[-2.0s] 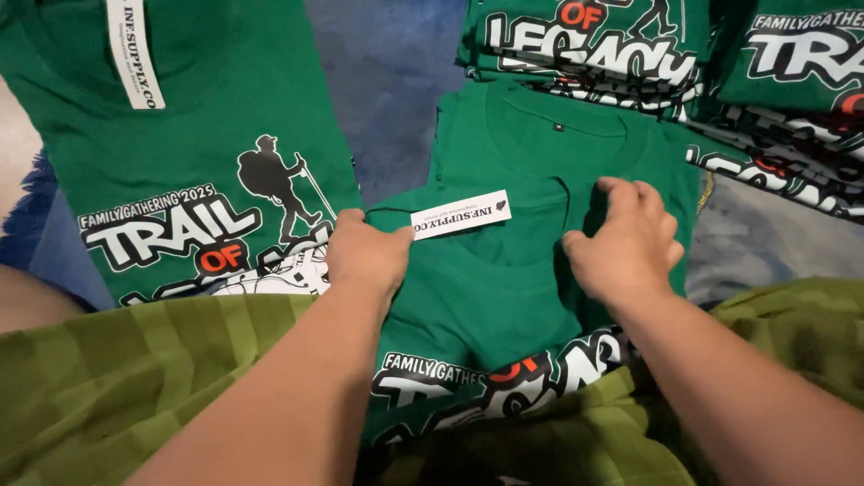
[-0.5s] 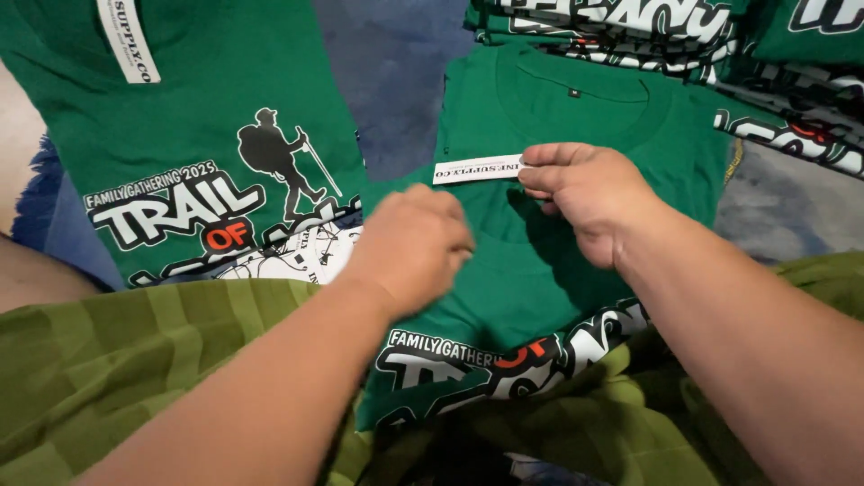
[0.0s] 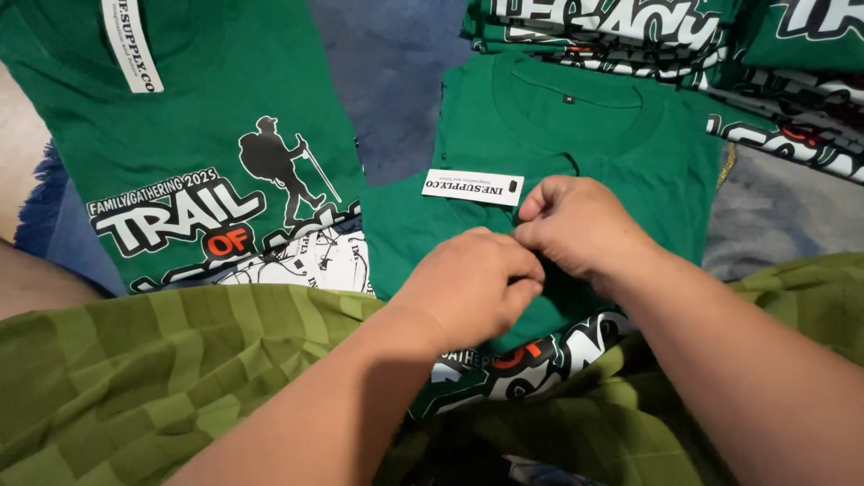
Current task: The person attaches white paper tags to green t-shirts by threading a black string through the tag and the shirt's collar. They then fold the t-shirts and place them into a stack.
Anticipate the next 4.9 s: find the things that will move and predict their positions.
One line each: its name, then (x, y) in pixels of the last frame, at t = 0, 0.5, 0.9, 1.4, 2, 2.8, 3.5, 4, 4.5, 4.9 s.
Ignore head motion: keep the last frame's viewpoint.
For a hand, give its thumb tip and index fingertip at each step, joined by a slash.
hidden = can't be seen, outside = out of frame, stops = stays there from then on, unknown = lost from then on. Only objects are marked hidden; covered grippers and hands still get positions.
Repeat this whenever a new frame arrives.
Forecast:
green printed t-shirt: (533, 300) (533, 300) (533, 300) (533, 300) (533, 300) (533, 300) (533, 300) (533, 300) (523, 291) (525, 284)
white paper tag with black string: (473, 188) (500, 182) (507, 191) (531, 211) (530, 183) (534, 180) (508, 215) stops
left hand: (529, 283)/(527, 292) (480, 200)/(481, 185) (512, 220)/(482, 189) (476, 238)/(485, 221) (481, 248)/(469, 222) (485, 224)/(493, 206) (497, 251)/(499, 238) (455, 212)/(464, 160) (415, 209)/(425, 176) (418, 216)/(421, 178)
right hand: (513, 240)/(526, 227) (558, 176)/(555, 165) (529, 170)/(536, 175) (560, 169)/(561, 161) (588, 167)/(593, 159) (558, 153)/(576, 131) (555, 202)/(538, 144) (575, 197)/(553, 181) (612, 209)/(615, 170) (620, 174)/(623, 158)

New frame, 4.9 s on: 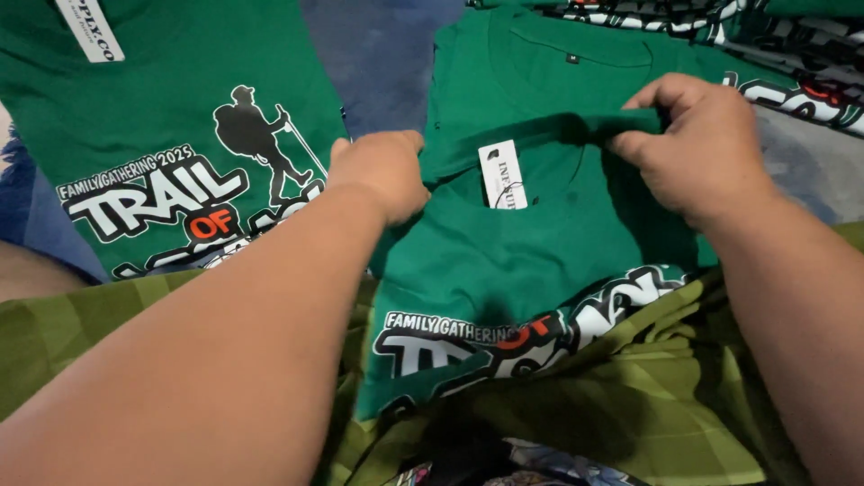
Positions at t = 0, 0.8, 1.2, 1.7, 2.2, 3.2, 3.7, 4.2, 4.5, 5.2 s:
green printed t-shirt: (524, 263) (522, 246) (515, 248) (498, 209) (307, 170) (108, 60) stops
white paper tag with black string: (502, 177) (492, 146) (488, 145) (466, 114) (255, 52) outside stops
green printed t-shirt: (574, 84) (574, 84) (574, 84) (574, 84) (574, 84) (574, 84) (574, 84) (574, 84) (567, 152) (581, 197)
left hand: (410, 195)/(412, 155) (382, 163)/(383, 173) (407, 223)/(408, 202) (380, 210)/(386, 155) (190, 177)/(177, 129) (164, 148)/(124, 89) (303, 192)/(276, 128) (459, 278)/(470, 246) (462, 253)/(465, 254) (467, 284)/(483, 284)
right hand: (623, 143)/(626, 124) (642, 121)/(624, 108) (614, 196)/(641, 199) (576, 160)/(577, 132) (371, 116)/(361, 72) (241, 106)/(228, 20) (335, 165)/(329, 106) (494, 288)/(473, 210) (516, 293)/(499, 229) (616, 275)/(591, 277)

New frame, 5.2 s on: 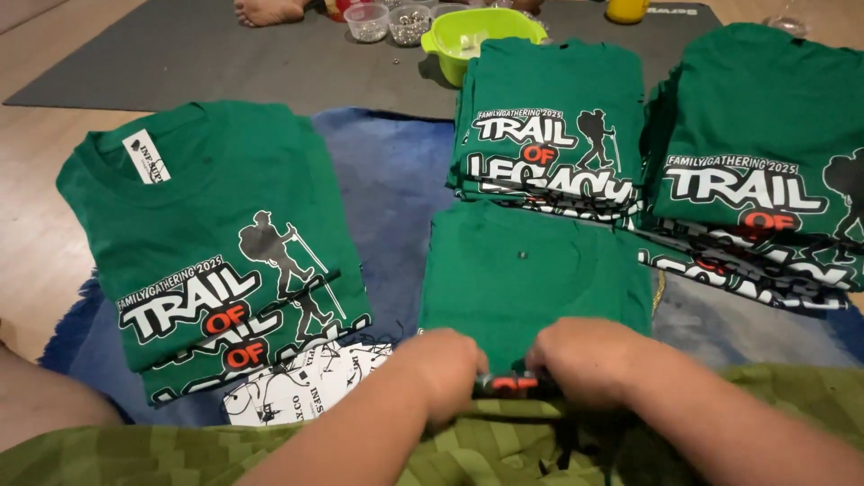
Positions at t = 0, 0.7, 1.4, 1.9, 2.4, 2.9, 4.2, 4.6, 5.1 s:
green printed t-shirt: (529, 324) (521, 359) (500, 358) stops
left hand: (449, 393)/(463, 394) (487, 369)/(485, 306) (482, 414)/(473, 300) (485, 421)/(474, 298) (484, 423)/(474, 298) (485, 420)/(475, 299) (397, 330)/(382, 282) (378, 356)/(352, 347) (360, 384)/(353, 361)
right hand: (569, 388)/(552, 389) (518, 356)/(507, 293) (491, 392)/(485, 291) (494, 390)/(486, 290) (495, 388)/(486, 288) (493, 391)/(487, 290) (475, 373)/(486, 289) stops

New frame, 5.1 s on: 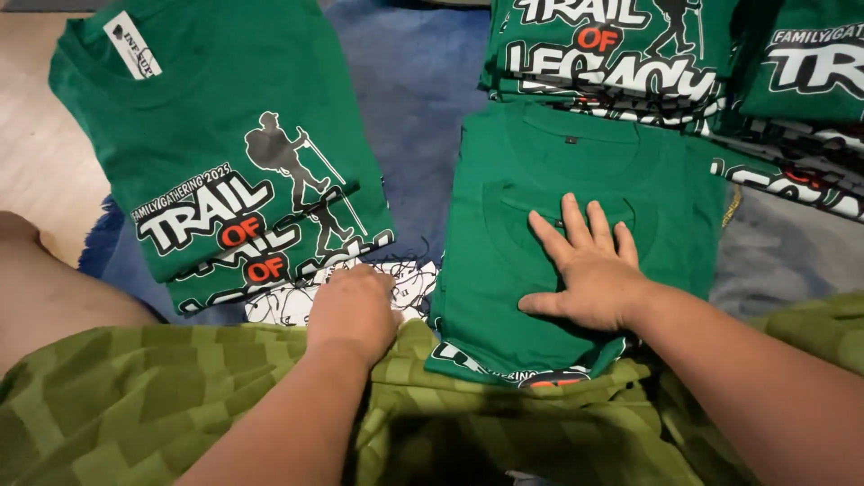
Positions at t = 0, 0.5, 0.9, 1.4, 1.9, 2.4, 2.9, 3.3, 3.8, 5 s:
white paper tag with black string: hidden (385, 276) (491, 250) (535, 261) (575, 216) (571, 218) (546, 263) (634, 204) hidden hidden
left hand: (394, 314)/(386, 291) (386, 285)/(377, 263) (441, 191)/(453, 192) (506, 252)/(502, 249) (501, 269)/(495, 260) (501, 251)/(485, 246) (505, 228)/(500, 232) (472, 250)/(469, 258) (540, 223)/(531, 245) (538, 223)/(536, 202)
right hand: (524, 304)/(538, 218) (525, 304)/(538, 220) (529, 248)/(529, 227) (537, 255)/(532, 240) (588, 214)/(585, 196) (587, 212)/(586, 195) (543, 249)/(538, 232) (660, 207)/(656, 203) (592, 230)/(581, 206) (578, 207)/(574, 206)

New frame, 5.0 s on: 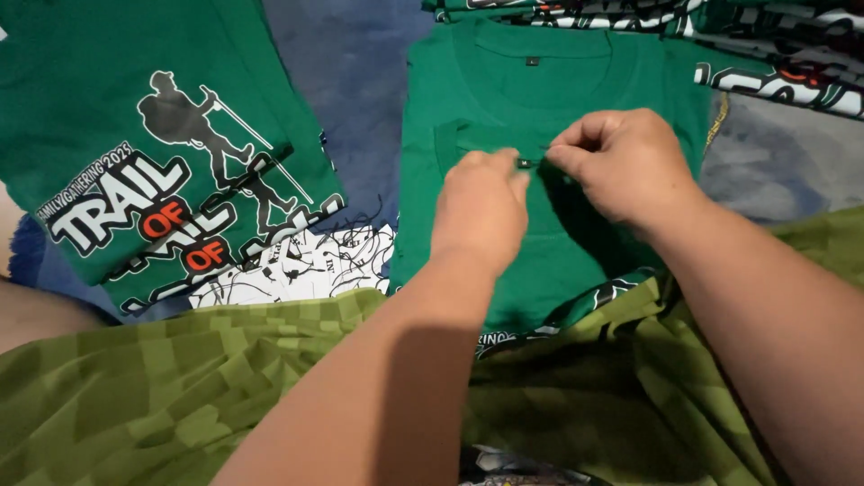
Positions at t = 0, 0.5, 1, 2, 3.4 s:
left hand: (517, 181)/(514, 157) (557, 242)/(527, 178) (558, 242)/(524, 174) (560, 242)/(522, 157) (506, 143)/(507, 153)

